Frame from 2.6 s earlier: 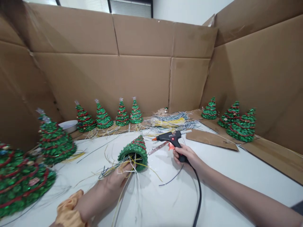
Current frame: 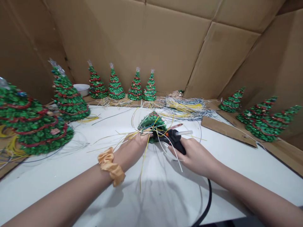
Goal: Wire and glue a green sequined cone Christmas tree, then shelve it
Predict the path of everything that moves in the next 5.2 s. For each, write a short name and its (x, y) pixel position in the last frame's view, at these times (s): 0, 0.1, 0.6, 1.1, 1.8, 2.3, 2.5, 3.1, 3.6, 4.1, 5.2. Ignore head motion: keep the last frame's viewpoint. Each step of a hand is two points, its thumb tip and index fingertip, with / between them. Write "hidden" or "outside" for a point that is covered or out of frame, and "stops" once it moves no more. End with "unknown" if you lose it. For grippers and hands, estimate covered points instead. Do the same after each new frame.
black hot glue gun: (172, 137) (173, 138) (174, 138) (174, 138) (174, 138) (175, 137) (175, 137) (175, 137) (175, 135) (171, 130) (218, 125)
right hand: (169, 148)/(176, 152) (169, 147)/(177, 152) (170, 147)/(178, 152) (171, 146)/(180, 153) (171, 148)/(182, 154) (173, 147)/(180, 153) (172, 147)/(180, 153) (171, 147)/(180, 154) (171, 144)/(179, 151) (170, 140)/(178, 144) (220, 132)/(220, 140)

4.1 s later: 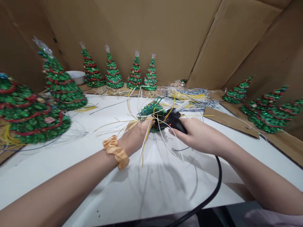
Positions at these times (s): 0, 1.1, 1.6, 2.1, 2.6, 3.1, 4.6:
black hot glue gun: (172, 119) (221, 116) (227, 114) (228, 113) (230, 117) (227, 125) (229, 122)
right hand: (172, 130)/(180, 135) (223, 122)/(223, 130) (224, 123)/(220, 120) (221, 124)/(221, 120) (221, 126)/(224, 123) (221, 135)/(228, 139) (158, 130)/(162, 110)

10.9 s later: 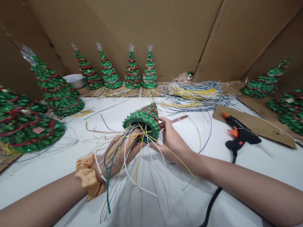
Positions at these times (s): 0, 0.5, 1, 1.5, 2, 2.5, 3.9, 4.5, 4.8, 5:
green cone Christmas tree with wires: (144, 120) (144, 120) (142, 119) (139, 121) (134, 118) (133, 108) (153, 104) (151, 108) (150, 108) (151, 105)
thin reddish metal blade tool: (178, 119) (178, 119) (178, 119) (178, 119) (178, 119) (178, 119) (178, 119) (178, 119) (171, 121) (168, 121)
left hand: (143, 146)/(144, 132) (144, 142)/(146, 135) (145, 147)/(145, 131) (139, 146)/(144, 134) (136, 141)/(139, 135) (127, 125)/(128, 127) (110, 111)/(109, 113) (146, 128)/(133, 104) (149, 127)/(142, 103) (150, 127)/(144, 105)
right hand: (150, 144)/(157, 118) (149, 143)/(156, 118) (148, 144)/(157, 116) (148, 145)/(148, 130) (151, 138)/(146, 125) (154, 125)/(154, 114) (151, 95)/(152, 88) (169, 103)/(165, 100) (172, 121)/(169, 123) (173, 121)/(171, 121)

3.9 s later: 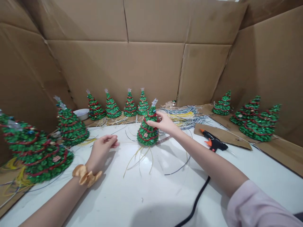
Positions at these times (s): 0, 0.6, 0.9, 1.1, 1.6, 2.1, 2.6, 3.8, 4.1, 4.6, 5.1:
thin reddish metal blade tool: (165, 139) (165, 139) (163, 140) (161, 140) (165, 123) (161, 139) (160, 141) (160, 146) (160, 148) (161, 140) (160, 150)
left hand: (118, 136)/(116, 138) (145, 147)/(134, 129) (147, 146)/(141, 128) (148, 146)/(142, 129) (150, 144)/(142, 132) (148, 142)/(140, 131) (148, 142)/(140, 131) (149, 144)/(140, 134) stops
right hand: (147, 123)/(147, 118) (160, 126)/(157, 124) (165, 140)/(163, 142) (166, 139)/(165, 140) (172, 125)/(169, 128) (160, 142)/(155, 140) (159, 144)/(154, 140) (155, 147)/(150, 145) (155, 148)/(150, 146) (156, 142)/(150, 138) (155, 150)/(147, 144)

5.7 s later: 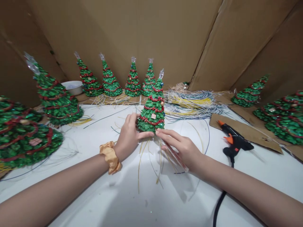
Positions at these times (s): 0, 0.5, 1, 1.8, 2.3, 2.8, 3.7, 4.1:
green cone Christmas tree with wires: (153, 110) (153, 112) (152, 115) (149, 104) (126, 77) (122, 80) (142, 91) (156, 94)
thin reddish metal blade tool: (174, 156) (190, 139) (183, 129) (177, 138) stops
left hand: (153, 132)/(142, 120) (154, 132)/(142, 119) (153, 137)/(141, 117) (148, 129)/(136, 108) (142, 114)/(139, 104) (141, 116)/(143, 121) (141, 125)/(134, 126) (127, 127)/(122, 129)
right hand: (163, 147)/(155, 136) (175, 135)/(165, 128) (180, 128)/(171, 124) (145, 67)/(151, 74) outside/(120, 4) (96, 13)/(120, 18) (150, 26)/(156, 41) (176, 47)/(178, 58)

